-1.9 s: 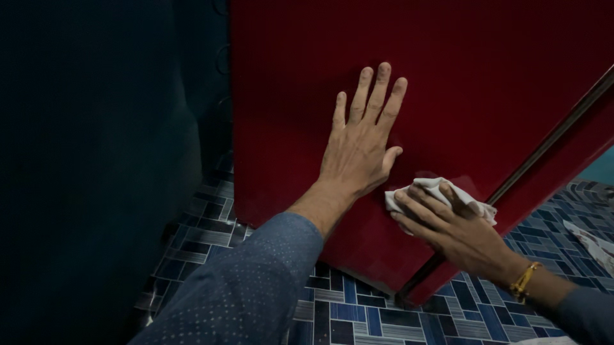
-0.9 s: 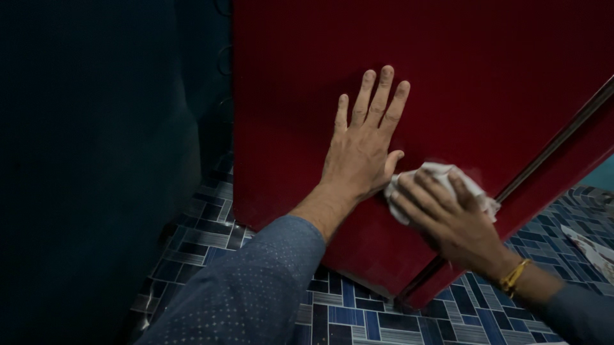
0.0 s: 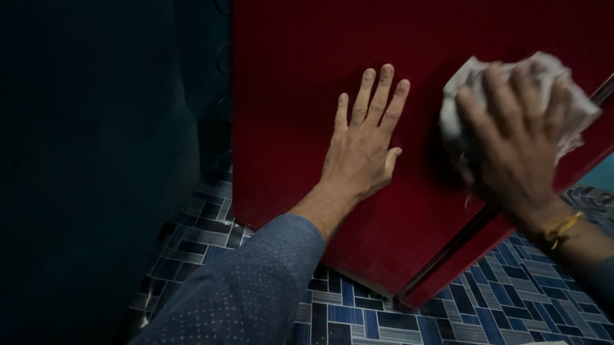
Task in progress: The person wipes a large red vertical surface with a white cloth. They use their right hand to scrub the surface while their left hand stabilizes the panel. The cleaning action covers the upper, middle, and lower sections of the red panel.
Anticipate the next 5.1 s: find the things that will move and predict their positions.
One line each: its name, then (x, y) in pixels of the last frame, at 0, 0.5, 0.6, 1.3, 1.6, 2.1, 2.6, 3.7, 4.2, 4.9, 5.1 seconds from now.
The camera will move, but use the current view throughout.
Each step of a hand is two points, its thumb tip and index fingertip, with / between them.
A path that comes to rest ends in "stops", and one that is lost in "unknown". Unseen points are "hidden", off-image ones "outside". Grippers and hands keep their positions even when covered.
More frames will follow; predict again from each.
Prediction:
white cleaning cloth: (516, 110) (435, 201) (433, 209) (465, 143) (435, 196) (469, 153) (455, 164) (458, 162) (452, 182) (438, 156) (417, 183)
left hand: (400, 149)/(405, 83) (399, 151)/(404, 84) (398, 151)/(404, 84) (398, 149)/(403, 82) (400, 149)/(404, 82) (402, 149)/(406, 82) (403, 148)/(405, 80) (402, 146)/(404, 80) (400, 151)/(403, 81) (381, 147)/(381, 84) (359, 144)/(355, 81)
right hand: (446, 147)/(461, 92) (419, 229)/(392, 203) (418, 237)/(386, 214) (416, 177)/(418, 135) (419, 219)/(392, 201) (426, 192)/(423, 150) (417, 197)/(409, 160) (423, 195)/(412, 157) (432, 229)/(404, 182) (401, 189)/(395, 149) (394, 217)/(375, 183)

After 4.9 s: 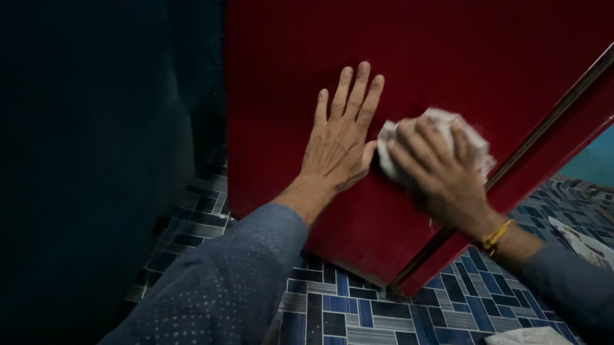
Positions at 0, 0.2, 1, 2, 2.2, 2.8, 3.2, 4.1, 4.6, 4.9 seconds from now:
white cleaning cloth: (435, 149) (414, 176) (399, 133) (381, 129) (359, 161) (385, 40) (327, 142) (323, 90) (323, 98) (354, 14)
left hand: (379, 141)/(379, 78) (357, 138)/(353, 76) (338, 131)/(315, 73) (310, 147)/(305, 90) (296, 148)/(287, 126) (270, 167)/(269, 168) (270, 162)/(274, 145) (262, 163)/(259, 157) (262, 164)/(257, 163) (262, 167)/(256, 168)
right hand: (398, 183)/(392, 143) (392, 210)/(373, 176) (370, 171)/(353, 130) (360, 170)/(338, 134) (348, 183)/(319, 166) (347, 72)/(339, 31) (311, 166)/(291, 144) (297, 119)/(282, 89) (304, 127)/(277, 104) (323, 32)/outside

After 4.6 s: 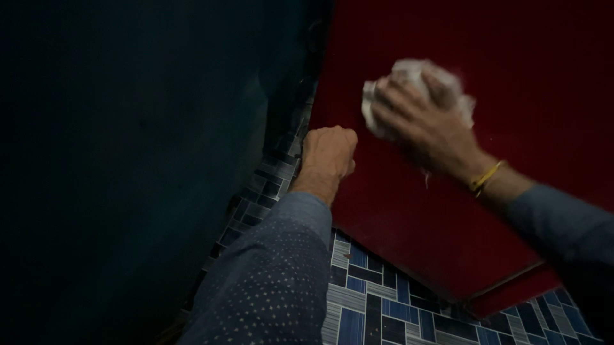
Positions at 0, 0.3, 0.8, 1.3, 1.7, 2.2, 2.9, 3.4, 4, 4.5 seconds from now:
white cleaning cloth: (417, 102) (470, 20) (384, 120) (369, 101) (379, 105) (385, 71) (343, 153) (384, 60) (337, 133) (346, 110)
left hand: (343, 160)/(338, 159) (342, 164)/(336, 164) (349, 139)/(338, 114) (349, 107)/(319, 111) (362, 117)/(331, 116) (396, 76)/(335, 66) (336, 129)/(315, 153) (404, 58)/(339, 36) (338, 117)/(304, 131) (358, 99)/(310, 100)
right hand: (390, 129)/(370, 105) (430, 36)/outside (360, 145)/(345, 124) (349, 126)/(346, 86) (370, 161)/(366, 126) (373, 243)/(370, 222) (362, 246)/(368, 236) (369, 248)/(374, 241) (379, 112)/(378, 105) (399, 85)/(400, 75)

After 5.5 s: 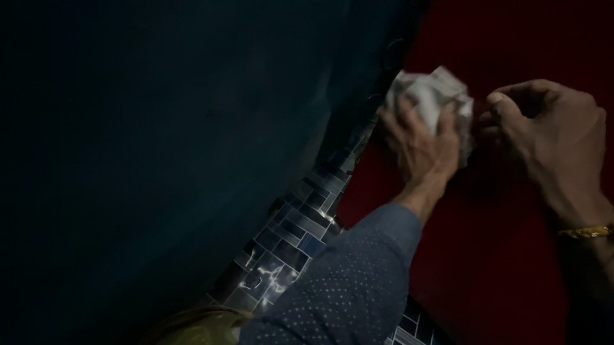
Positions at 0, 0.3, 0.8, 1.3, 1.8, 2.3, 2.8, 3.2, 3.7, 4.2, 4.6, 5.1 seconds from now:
white cleaning cloth: (430, 113) (395, 172) (520, 33) (445, 95) (519, 121) (544, 87) (404, 139) (437, 104) (386, 166) (380, 177) (379, 183) (401, 219)
left hand: (454, 106)/(398, 93) (395, 144)/(357, 158) (569, 32)/(470, 3) (471, 94)/(412, 72) (557, 146)/(485, 87) (573, 129)/(520, 64) (409, 113)/(365, 128) (459, 97)/(398, 83) (381, 145)/(359, 159) (378, 153)/(357, 150) (371, 160)/(359, 166) (395, 193)/(401, 219)
right hand: (498, 97)/(503, 97) (489, 118)/(499, 120) (488, 184)/(515, 175) (475, 185)/(497, 191) (470, 235)/(486, 247) (484, 253)/(482, 251) (477, 234)/(478, 214) (466, 212)/(479, 194) (437, 231)/(450, 234) (403, 294)/(426, 305) (400, 296)/(427, 312) (407, 289)/(432, 304)

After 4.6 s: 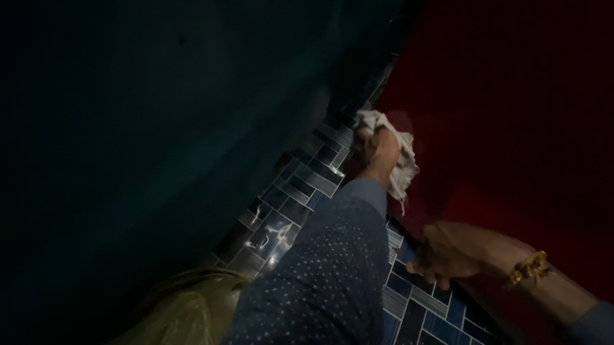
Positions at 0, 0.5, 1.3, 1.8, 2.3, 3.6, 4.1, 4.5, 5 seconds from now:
white cleaning cloth: (387, 151) (409, 189) (402, 177) (424, 166) (407, 206) (420, 218) (493, 293) (431, 222) (441, 252)
left hand: (378, 127)/(365, 134) (404, 162)/(409, 188) (408, 143)/(409, 166) (418, 159)/(414, 180) (418, 152)/(405, 154) (420, 183)/(392, 132) (437, 208)/(426, 189) (428, 204)/(413, 190) (415, 209)/(398, 195)
right hand: (407, 266)/(435, 282) (414, 259)/(440, 274) (435, 200)/(422, 190) (407, 222)/(397, 182) (417, 240)/(387, 210) (446, 255)/(408, 233) (529, 339)/(494, 316) (444, 256)/(417, 232) (469, 287)/(436, 264)

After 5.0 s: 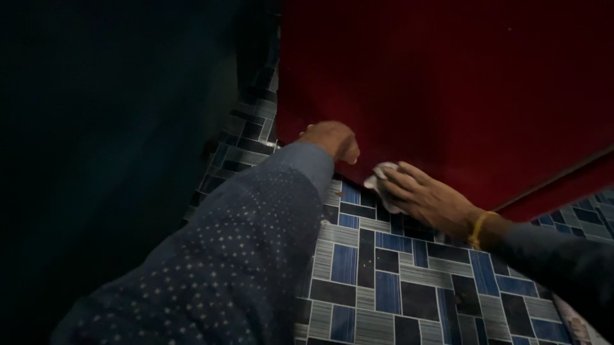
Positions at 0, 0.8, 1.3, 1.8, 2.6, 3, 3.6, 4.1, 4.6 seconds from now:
white cleaning cloth: (389, 187) (389, 171) (389, 165) (488, 166) outside (442, 71) outside (566, 2) outside
left hand: (352, 156)/(334, 148) (360, 151)/(352, 143) (357, 150)/(347, 143) (388, 146)/(373, 119) (412, 19)/outside outside outside outside outside
right hand: (419, 209)/(388, 200) (409, 204)/(386, 191) (400, 198)/(376, 181) (504, 196)/(468, 172) outside (439, 101)/(406, 78) outside (486, 93)/(499, 18) outside

